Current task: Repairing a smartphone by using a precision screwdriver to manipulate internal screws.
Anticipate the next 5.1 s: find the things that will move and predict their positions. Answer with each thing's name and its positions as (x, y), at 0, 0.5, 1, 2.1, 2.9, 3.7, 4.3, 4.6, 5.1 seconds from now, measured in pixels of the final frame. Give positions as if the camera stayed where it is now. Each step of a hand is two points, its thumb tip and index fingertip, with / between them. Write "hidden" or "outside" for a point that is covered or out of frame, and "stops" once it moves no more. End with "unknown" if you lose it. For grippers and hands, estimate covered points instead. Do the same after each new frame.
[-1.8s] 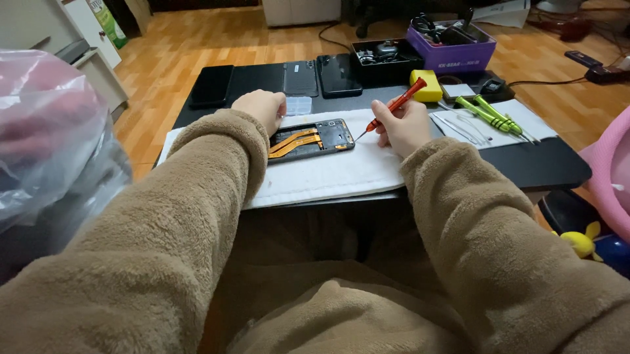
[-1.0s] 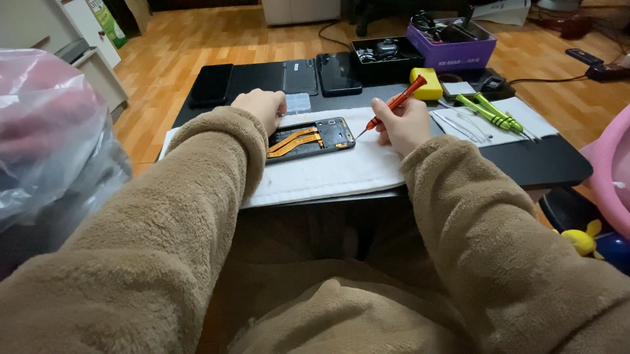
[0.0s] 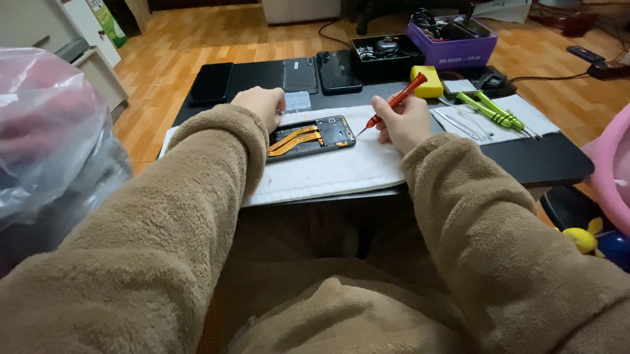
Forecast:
left hand: (278, 117)/(279, 113) (278, 118)/(282, 115) (276, 118)/(282, 114) (275, 114)/(277, 109) (274, 115)/(272, 106) (275, 113)/(271, 112) (277, 115)/(273, 110) (275, 114)/(273, 109) (311, 96)/(312, 93)

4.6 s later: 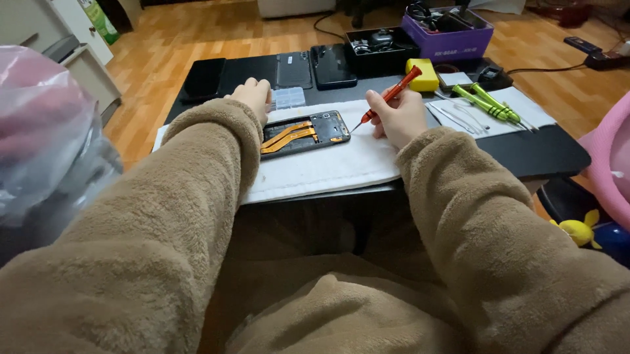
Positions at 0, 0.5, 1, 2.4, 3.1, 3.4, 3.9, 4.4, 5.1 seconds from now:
red precision screwdriver: (390, 95) (391, 94) (391, 94) (367, 89) (365, 88) (365, 89) (366, 91) (366, 91) (356, 84)
left hand: (270, 110)/(268, 104) (306, 91)/(306, 88) (312, 112)/(313, 109) (323, 122)/(325, 110) (322, 122)/(324, 112) (320, 121)/(324, 112) (321, 121)/(326, 111) (322, 124)/(325, 112) (322, 124)/(323, 106)
right hand: (369, 92)/(375, 102) (371, 90)/(380, 99) (370, 89)/(378, 99) (346, 86)/(350, 93) (341, 87)/(348, 96) (339, 87)/(350, 100) (338, 81)/(352, 101) (338, 82)/(351, 102) (338, 90)/(341, 90)

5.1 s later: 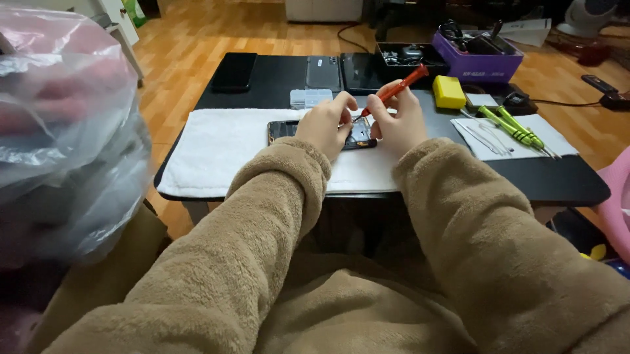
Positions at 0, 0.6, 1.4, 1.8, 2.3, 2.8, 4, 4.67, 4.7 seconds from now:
red precision screwdriver: (391, 92) (376, 77) (383, 84) (384, 88) (384, 90) (384, 88) (383, 90) stops
left hand: (349, 127)/(353, 110) (350, 123)/(363, 106) (351, 127)/(372, 112) (361, 130)/(371, 113) (373, 132)/(373, 126) stops
right hand: (372, 96)/(375, 96) (360, 92)/(370, 92) (366, 99)/(378, 99) (366, 103)/(374, 99) (356, 94)/(378, 120) (369, 96)/(380, 98) (378, 95)/(371, 97) stops

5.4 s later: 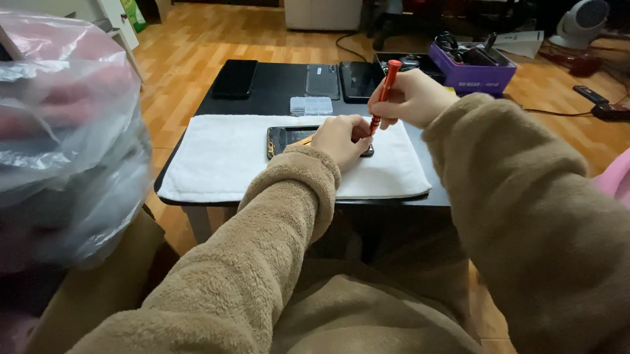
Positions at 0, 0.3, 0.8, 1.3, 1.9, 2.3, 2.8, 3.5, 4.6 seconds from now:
red precision screwdriver: (383, 98) (382, 99) (379, 97) (380, 97) (381, 97) (380, 96) (380, 97) (387, 100) (416, 116)
left hand: (369, 138)/(372, 136) (368, 140)/(370, 138) (369, 138)/(371, 136) (369, 137)/(373, 135) (370, 138)/(374, 135) (367, 138)/(372, 135) (328, 118)/(345, 105) (345, 124)/(349, 129) (330, 123)/(328, 116)
right hand: (373, 109)/(373, 115) (358, 104)/(388, 112) (365, 107)/(375, 107) (372, 108)/(371, 108) (379, 113)/(374, 111) (357, 103)/(384, 113) (362, 113)/(377, 113) (373, 115)/(376, 116) (403, 102)/(403, 123)

